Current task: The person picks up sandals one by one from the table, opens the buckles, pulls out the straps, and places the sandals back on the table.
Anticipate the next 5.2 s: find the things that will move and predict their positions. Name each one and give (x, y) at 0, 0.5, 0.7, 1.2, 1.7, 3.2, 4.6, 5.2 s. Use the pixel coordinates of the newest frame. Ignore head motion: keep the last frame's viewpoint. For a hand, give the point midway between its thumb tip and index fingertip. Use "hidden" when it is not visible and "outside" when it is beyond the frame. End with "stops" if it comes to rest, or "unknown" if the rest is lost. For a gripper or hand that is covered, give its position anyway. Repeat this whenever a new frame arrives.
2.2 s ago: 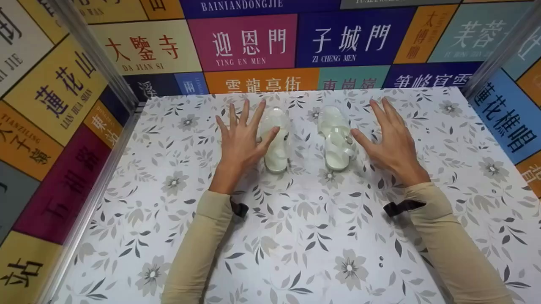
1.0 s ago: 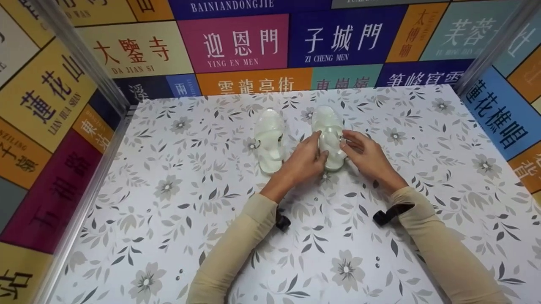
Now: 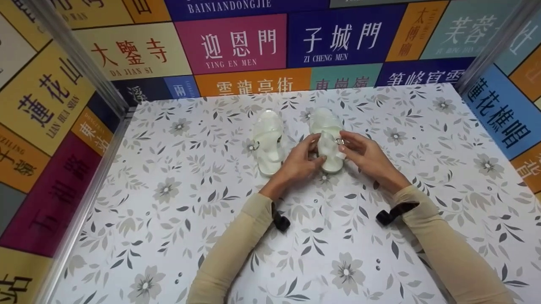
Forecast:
translucent white buckle sandal: (327, 140) (324, 141) (325, 143) (325, 155) (326, 169) (326, 179) stops
left hand: (329, 142) (327, 143) (327, 146) (327, 157) (329, 174) (343, 182) stops
right hand: (344, 136) (341, 140) (343, 144) (345, 157) (346, 173) (349, 186) stops

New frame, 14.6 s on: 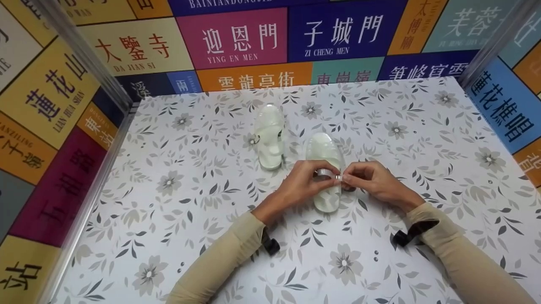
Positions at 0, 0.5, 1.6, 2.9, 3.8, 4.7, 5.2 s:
left hand: (344, 175) (346, 174) (345, 175) (346, 175) (341, 172) (337, 154) (321, 158)

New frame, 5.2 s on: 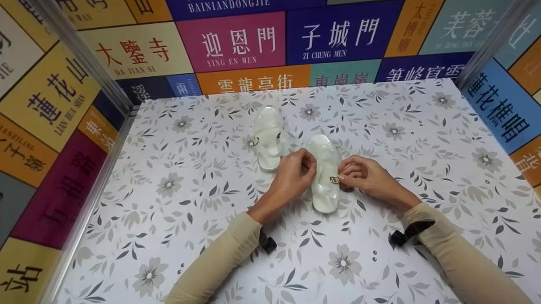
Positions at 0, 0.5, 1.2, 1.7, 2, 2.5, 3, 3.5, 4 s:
translucent white buckle sandal: (325, 173) (324, 174) (325, 166) (324, 149) (324, 138) (321, 133) stops
left hand: (319, 159) (319, 162) (327, 162) (328, 148) (328, 135) (323, 128) (321, 127) (305, 108) (258, 112)
right hand: (344, 170) (344, 163) (344, 157) (344, 143) (344, 131) (340, 126) (343, 124) (326, 112) (295, 120)

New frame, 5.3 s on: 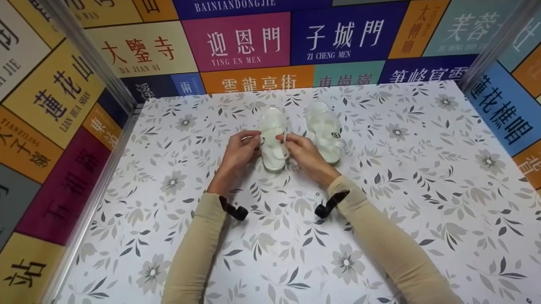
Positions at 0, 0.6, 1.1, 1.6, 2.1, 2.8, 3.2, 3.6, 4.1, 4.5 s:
translucent white buckle sandal: (273, 139) (278, 140) (287, 148) (291, 161) (293, 169) stops
left hand: (265, 132) (272, 134) (281, 141) (286, 156) (286, 164) (284, 172) (283, 176) (283, 176) (284, 173) (284, 171)
right hand: (285, 137) (290, 139) (300, 146) (305, 163) (307, 170) (294, 153) (286, 168) (287, 172) stops

